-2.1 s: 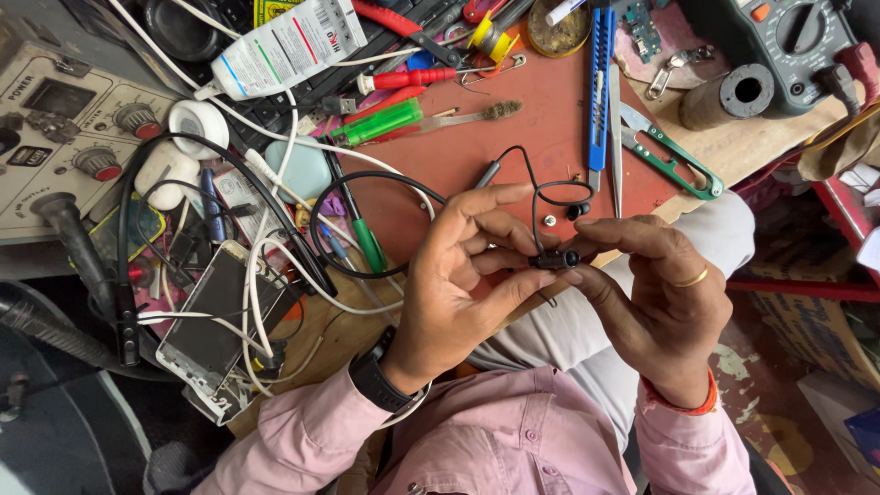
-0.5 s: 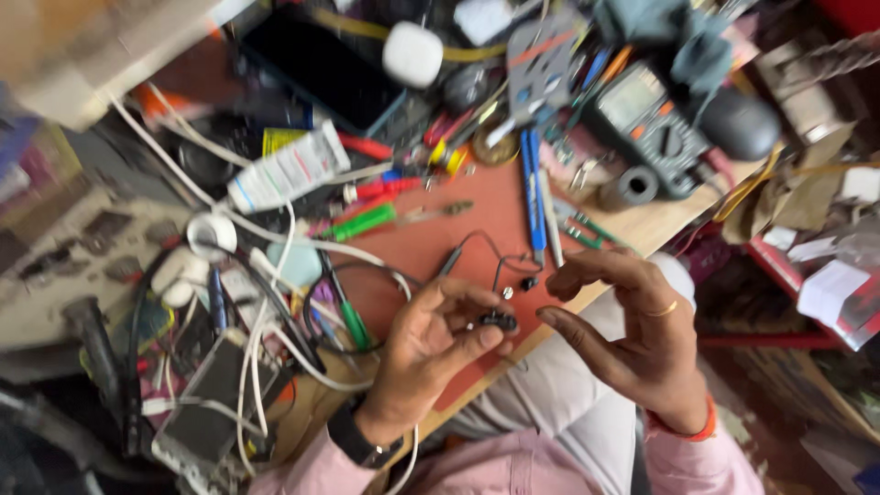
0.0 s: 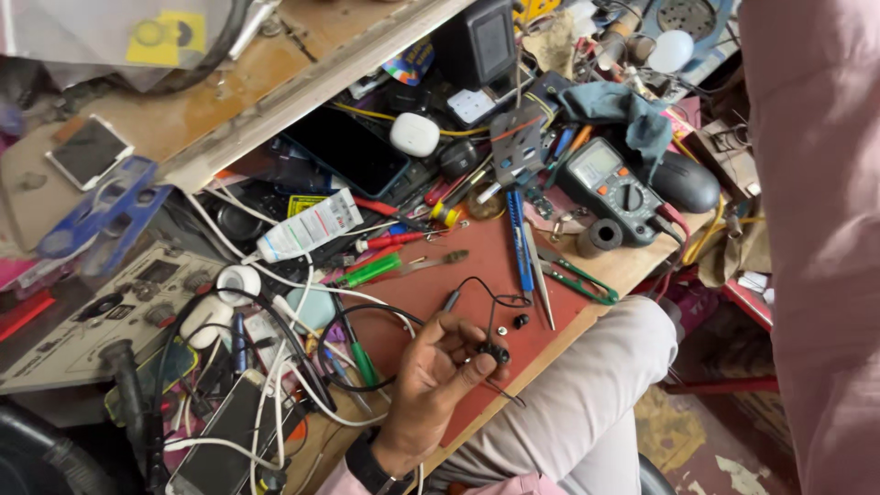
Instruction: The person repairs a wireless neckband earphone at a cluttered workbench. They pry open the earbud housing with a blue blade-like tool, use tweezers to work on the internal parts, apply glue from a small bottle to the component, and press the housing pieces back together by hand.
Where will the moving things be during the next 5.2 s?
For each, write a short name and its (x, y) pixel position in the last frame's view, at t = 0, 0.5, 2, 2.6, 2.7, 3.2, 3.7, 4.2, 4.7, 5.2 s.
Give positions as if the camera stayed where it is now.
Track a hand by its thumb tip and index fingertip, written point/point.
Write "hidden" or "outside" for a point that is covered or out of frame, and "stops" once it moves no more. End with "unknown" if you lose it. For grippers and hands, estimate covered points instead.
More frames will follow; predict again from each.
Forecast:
yellow and blue glue bottle: hidden hidden (592, 417) (570, 409) (570, 409) (569, 410) (568, 410) (576, 424) stops
open black earbud housing shell: (499, 355) (497, 358) (478, 374) stops
left hand: (489, 359)/(478, 339) (484, 366)/(468, 347) (463, 377)/(450, 352) (460, 377)/(449, 352) (461, 378)/(449, 352) (460, 377)/(449, 352) (461, 378)/(449, 352) (461, 381)/(449, 355) (467, 380)/(450, 358) (467, 380)/(452, 361)
right hand: (687, 50)/(727, 3) (686, 280)/(710, 250) (592, 453)/(610, 402) (587, 451)/(586, 412) (588, 453)/(585, 413) (584, 443)/(583, 411) (584, 439)/(581, 412) (588, 465)/(592, 428) stops

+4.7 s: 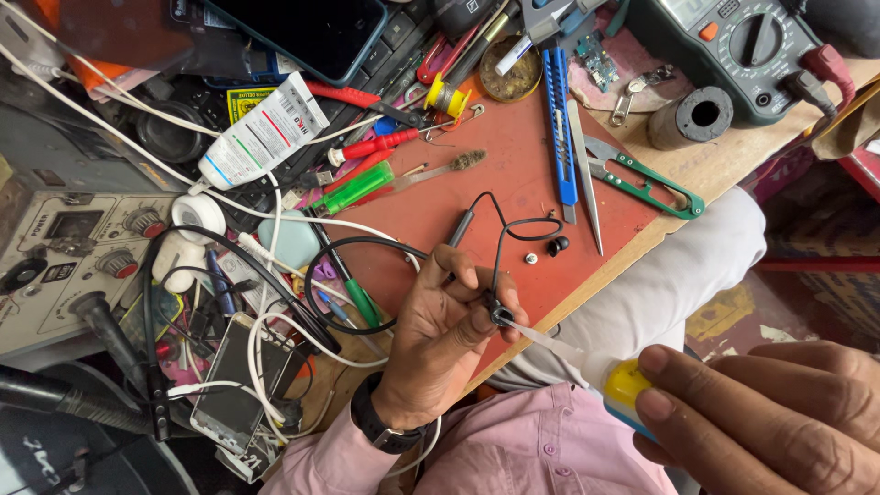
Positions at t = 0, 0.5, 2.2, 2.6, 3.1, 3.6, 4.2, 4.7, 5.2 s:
black neckband earphone: (392, 242) (394, 243) (435, 210) (375, 234) (383, 239) (387, 238) (427, 247) stops
open black earbud housing shell: (502, 316) (502, 318) (433, 252) (497, 262) (512, 235) (512, 235) (512, 235) (512, 235) hidden
left hand: (488, 313)/(468, 283) (488, 315)/(471, 286) (432, 248)/(422, 229) (476, 267)/(467, 254) (492, 279)/(485, 254) (500, 301)/(491, 270) (549, 354)/(557, 318) (517, 335)/(527, 320) (518, 336)/(530, 327)

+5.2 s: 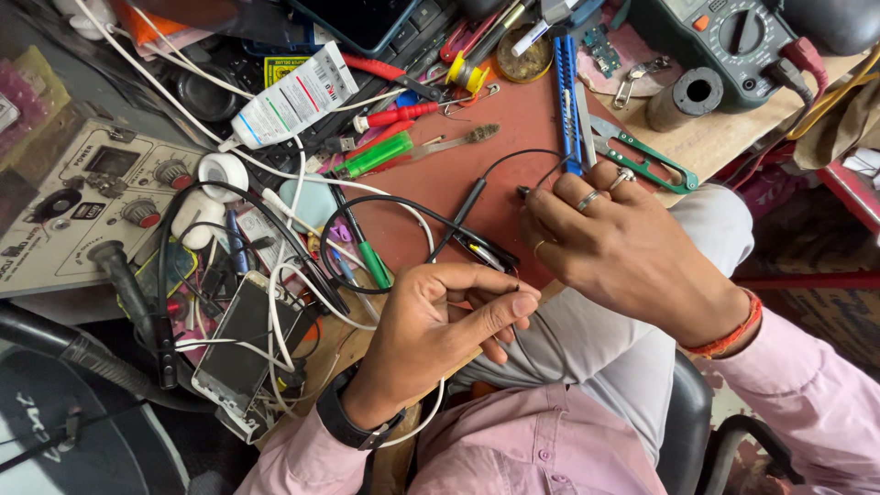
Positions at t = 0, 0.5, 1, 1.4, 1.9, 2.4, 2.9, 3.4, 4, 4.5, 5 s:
black neckband earphone: (437, 217) (439, 216) (438, 215) (433, 216) (434, 219) (432, 217) (429, 217) (436, 225) (491, 256) (493, 258) (469, 239)
open black earbud housing shell: hidden hidden hidden hidden hidden (532, 196) (525, 244) stops
left hand: (521, 303)/(532, 298) (522, 306)/(533, 300) (503, 277)/(514, 264) (498, 310)/(513, 301) (474, 414)/(495, 409) (478, 348)/(496, 340) (467, 300)/(474, 289) (495, 329)/(497, 306) (448, 258)/(482, 226) (455, 257)/(485, 234) (453, 239)/(431, 218)
right hand: (553, 250)/(533, 218) (566, 244)/(541, 208) (542, 206)/(564, 180) (531, 188)/(543, 170) (530, 192)/(529, 165) (536, 215)/(534, 188) (576, 230)/(578, 214) (551, 377)/(528, 361) (651, 339)/(657, 309) (548, 303)/(573, 267) (557, 258)/(560, 238)

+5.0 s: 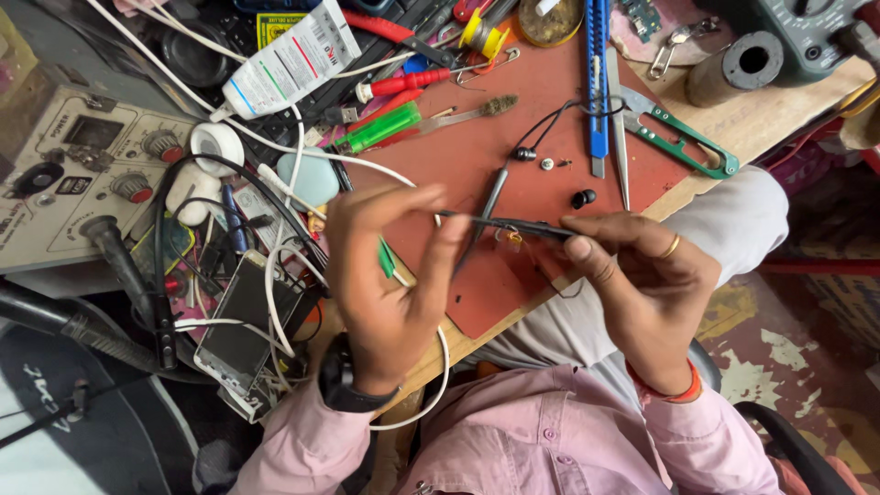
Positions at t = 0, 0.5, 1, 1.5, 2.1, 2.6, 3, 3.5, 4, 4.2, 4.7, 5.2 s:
black neckband earphone: (481, 220) (466, 219) (467, 238) (470, 239) (472, 244) (474, 247) (478, 252) (483, 256) (482, 256) (487, 261) (478, 250) (452, 254)
left hand: (465, 221)/(441, 198) (473, 232)/(463, 207) (447, 233)/(458, 209) (453, 236)/(459, 211) (455, 242)/(458, 216) (456, 245)/(459, 217) (460, 249)/(462, 223) (466, 252)/(470, 229) (467, 254)/(472, 233) (469, 256)/(474, 235) (461, 248)/(466, 223) (468, 253)/(472, 226)
right hand: (575, 242)/(579, 221) (576, 240)/(578, 224) (542, 304)/(551, 260) (565, 269)/(585, 252) (565, 260)/(592, 252) (558, 271)/(577, 244) (563, 274)/(588, 252) (569, 279)/(580, 263) (561, 268)/(567, 243) (562, 272)/(567, 247) (541, 308)/(594, 286) (552, 284)/(567, 265)

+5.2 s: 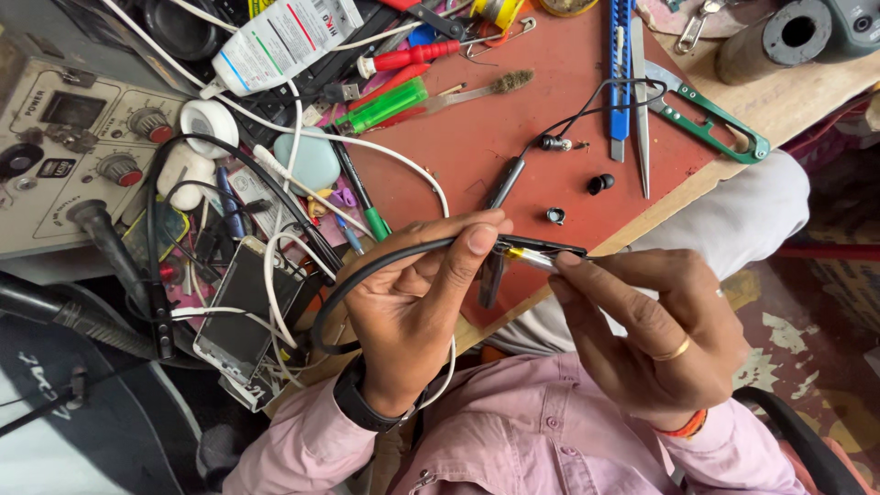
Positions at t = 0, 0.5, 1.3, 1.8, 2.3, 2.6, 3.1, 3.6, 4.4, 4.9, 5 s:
black neckband earphone: (461, 241) (456, 241) (452, 238) (448, 238) (442, 246) (456, 251) (459, 250) (458, 245) (462, 238) stops
left hand: (478, 240)/(481, 211) (477, 239)/(482, 210) (472, 235)/(483, 215) (463, 233)/(475, 216) (462, 242)/(475, 221) (481, 248)/(488, 230) (485, 249)/(492, 231) (482, 246)/(491, 229) (485, 239)/(491, 220) stops
right hand: (564, 272)/(584, 254) (555, 263)/(570, 254) (544, 267)/(579, 237) (590, 265)/(620, 236) (649, 308)/(669, 264) (582, 298)/(623, 268) (551, 270)/(572, 265) (563, 260)/(589, 252) (570, 241)/(589, 254) (550, 258)/(570, 255) (547, 258)/(570, 256)

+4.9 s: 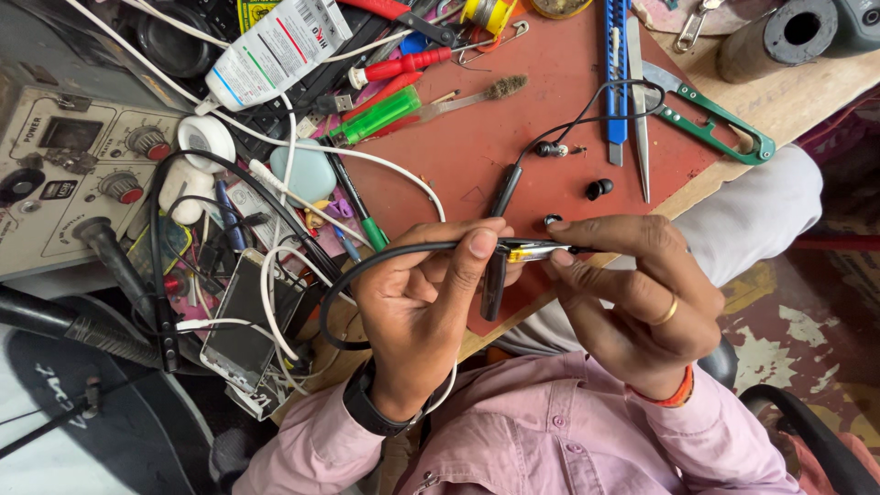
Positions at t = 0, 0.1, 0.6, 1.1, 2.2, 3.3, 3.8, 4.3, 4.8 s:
black neckband earphone: (458, 245) (458, 245) (462, 251) (484, 249) (475, 218) (478, 286) (482, 287) (492, 288) (465, 325)
left hand: (481, 243)/(488, 225) (481, 244)/(489, 225) (485, 252)/(493, 234) (508, 279)/(504, 227) (503, 249)/(504, 212) (512, 294)/(516, 270) (514, 295)/(520, 268) (522, 294)/(530, 270) (499, 312)/(492, 277)
right hand: (550, 264)/(569, 262) (547, 264)/(569, 263) (549, 265)/(578, 239) (562, 269)/(620, 203) (561, 290)/(588, 252) (573, 286)/(588, 267) (573, 291)/(589, 264) (575, 284)/(594, 266) (547, 287)/(549, 254)

